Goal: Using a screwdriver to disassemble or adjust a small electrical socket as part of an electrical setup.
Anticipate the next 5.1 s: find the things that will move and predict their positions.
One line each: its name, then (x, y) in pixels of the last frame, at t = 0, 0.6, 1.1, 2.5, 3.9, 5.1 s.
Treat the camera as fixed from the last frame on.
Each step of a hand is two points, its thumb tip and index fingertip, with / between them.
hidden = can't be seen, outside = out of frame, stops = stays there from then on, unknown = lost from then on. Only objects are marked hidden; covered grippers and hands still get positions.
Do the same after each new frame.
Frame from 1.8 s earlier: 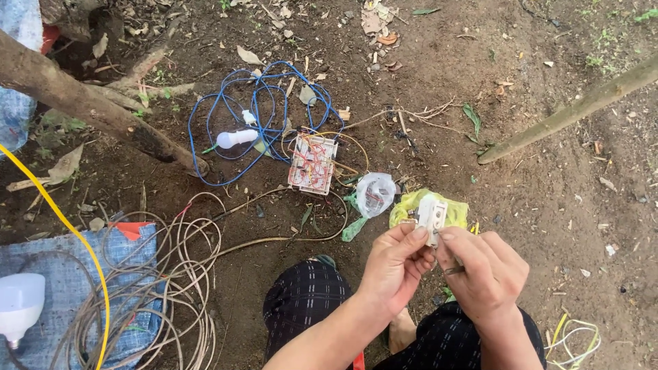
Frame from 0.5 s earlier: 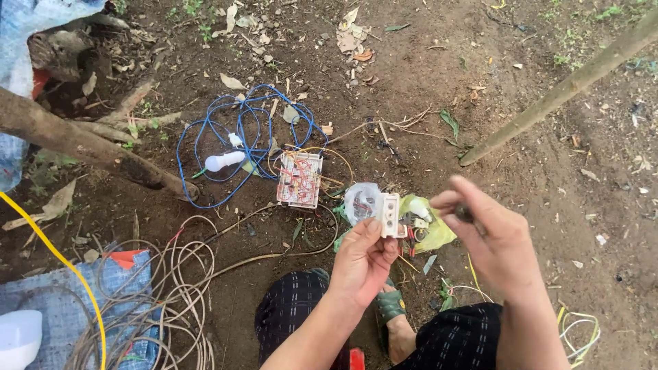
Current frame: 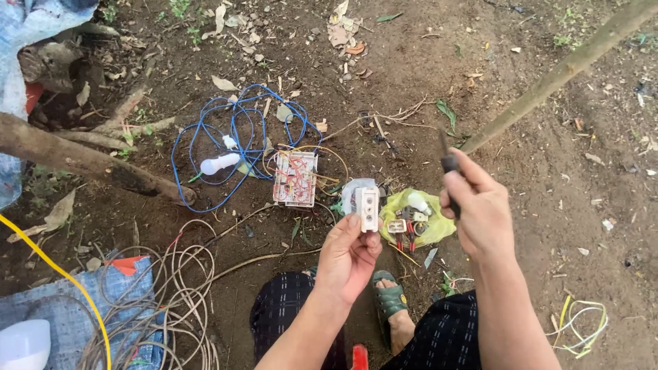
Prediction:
small white electrical socket: (368, 210) (369, 206) (372, 207) (373, 208) (360, 203) (341, 202)
black-handled screwdriver: (450, 175) (442, 211) (438, 215) (428, 220) (422, 214) (383, 230)
left hand: (359, 218)/(369, 208) (361, 215)/(368, 209) (363, 217)/(367, 212) (364, 216)/(367, 214) (351, 209)/(354, 216) (341, 217)/(337, 213)
right hand: (444, 179)/(450, 150) (444, 210)/(463, 199) (440, 220)/(460, 201) (424, 233)/(451, 208) (412, 219)/(442, 200) (388, 241)/(387, 224)

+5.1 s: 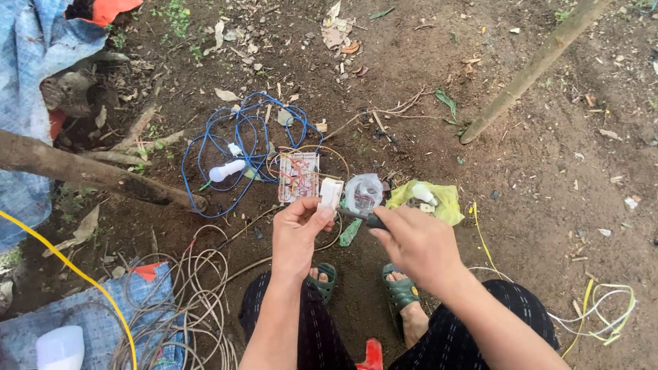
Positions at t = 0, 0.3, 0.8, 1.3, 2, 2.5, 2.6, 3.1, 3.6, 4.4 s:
small white electrical socket: (330, 195) (330, 199) (327, 203) (328, 206) (336, 206) (336, 208) (339, 210) (345, 211) (351, 217) (365, 242)
black-handled screwdriver: (371, 219) (366, 228) (357, 229) (364, 233) (363, 227) (360, 229) (361, 230) (364, 227) (378, 253) (386, 225)
left hand: (331, 209)/(328, 206) (329, 216)/(325, 209) (325, 216)/(322, 199) (326, 223)/(319, 202) (337, 220)/(333, 201) (337, 224)/(333, 207) (336, 225)/(333, 206) (342, 225)/(340, 206) (346, 231)/(347, 210) (356, 246)/(357, 231)
right hand: (376, 229)/(375, 213) (376, 234)/(364, 239) (367, 243)/(362, 219) (365, 241)/(363, 221) (366, 235)/(365, 219) (363, 245)/(361, 221) (365, 242)/(359, 224) (373, 232)/(360, 215) (373, 244)/(352, 246) (376, 251)/(360, 222)

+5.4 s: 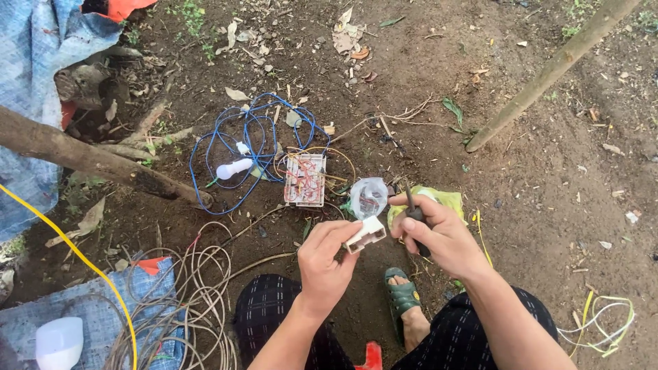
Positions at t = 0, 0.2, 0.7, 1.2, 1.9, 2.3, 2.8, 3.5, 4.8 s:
small white electrical socket: (365, 234) (364, 234) (362, 235) (362, 236) (321, 204) (326, 204) (326, 202) stops
black-handled screwdriver: (415, 219) (409, 215) (400, 222) (399, 222) (361, 231) (353, 236) (351, 235) (346, 233) (349, 225)
left hand: (359, 237)/(360, 225) (355, 240)/(358, 225) (359, 238)/(358, 225) (362, 238)/(359, 224) (305, 204)/(338, 205) (311, 208)/(334, 205) (316, 209)/(331, 199) stops
right hand: (403, 220)/(390, 205) (395, 225)/(384, 202) (375, 243)/(378, 230) (379, 240)/(380, 230) (362, 248)/(356, 217) (354, 247)/(351, 226) (355, 242)/(357, 225) (349, 244)/(337, 231) (354, 231)/(351, 218)

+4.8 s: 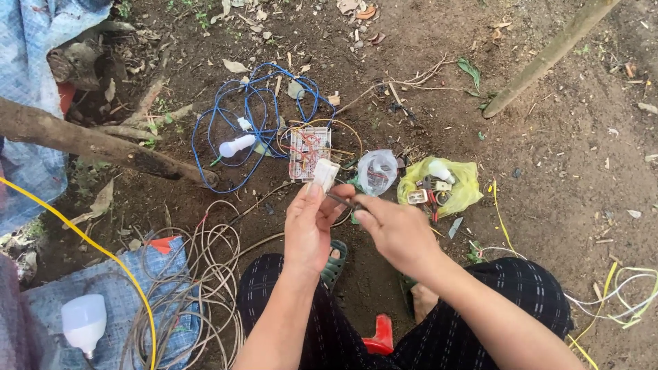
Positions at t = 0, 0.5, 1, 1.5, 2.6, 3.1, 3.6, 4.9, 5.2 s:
black-handled screwdriver: (352, 205) (355, 211) (354, 212) (360, 216) (360, 213) (355, 211) (361, 222) (367, 216) (369, 220)
right hand: (358, 211)/(355, 197) (356, 222)/(353, 207) (352, 222)/(352, 201) (363, 225)/(352, 222) (363, 218)/(359, 202) (364, 225)/(363, 208) (360, 234)/(353, 232) (364, 224)/(366, 201) (365, 229)/(366, 209)

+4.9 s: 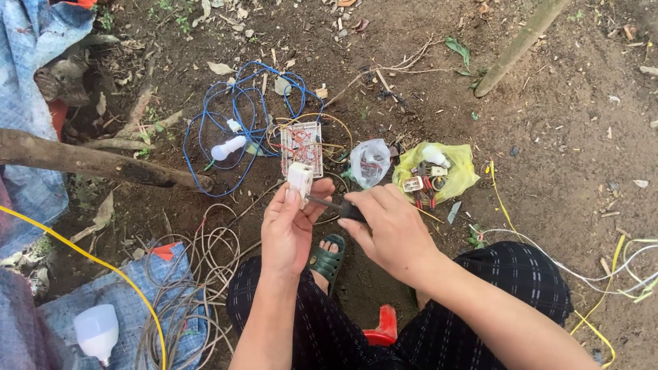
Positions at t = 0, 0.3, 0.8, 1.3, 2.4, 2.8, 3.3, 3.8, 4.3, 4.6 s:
right hand: (344, 219)/(345, 196) (346, 224)/(346, 204) (345, 222)/(342, 207) (347, 217)/(347, 203) (349, 222)/(348, 210) (344, 214)/(342, 200) (343, 213)/(339, 203) (338, 220)/(338, 213) (345, 217)/(339, 203) (353, 221)/(351, 202)

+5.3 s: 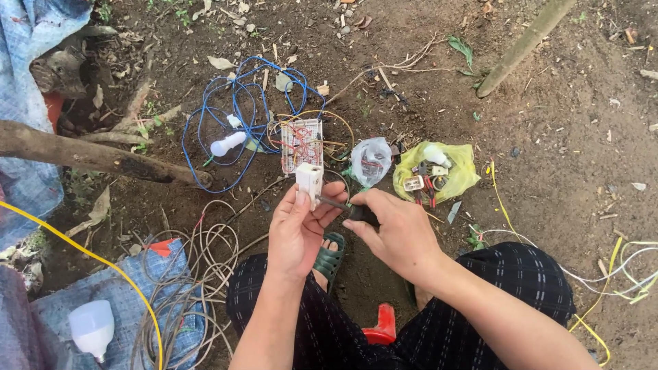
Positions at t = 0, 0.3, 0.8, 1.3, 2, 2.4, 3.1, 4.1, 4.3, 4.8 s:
small white electrical socket: (309, 183) (309, 183) (309, 185) (328, 191) (331, 195) (355, 212) (350, 222) stops
black-handled screwdriver: (355, 211) (351, 205) (360, 206) (366, 211) (370, 217) (385, 218) (380, 232) (383, 227) (378, 223) (383, 222)
left hand: (303, 193)/(321, 178) (303, 192)/(319, 177) (302, 192)/(321, 176) (326, 197)/(339, 179) (335, 205)/(346, 188) (354, 222)/(339, 196) (316, 237)/(322, 208) (327, 231)/(331, 202) (323, 230)/(331, 203) (333, 226)/(343, 203)
right hand: (353, 220)/(351, 199) (350, 211)/(350, 193) (353, 213)/(353, 196) (341, 205)/(342, 200) (345, 204)/(343, 204) (356, 217)/(354, 213) (369, 242)/(356, 217) (349, 233)/(352, 211) (340, 235)/(345, 219) (343, 233)/(350, 220)

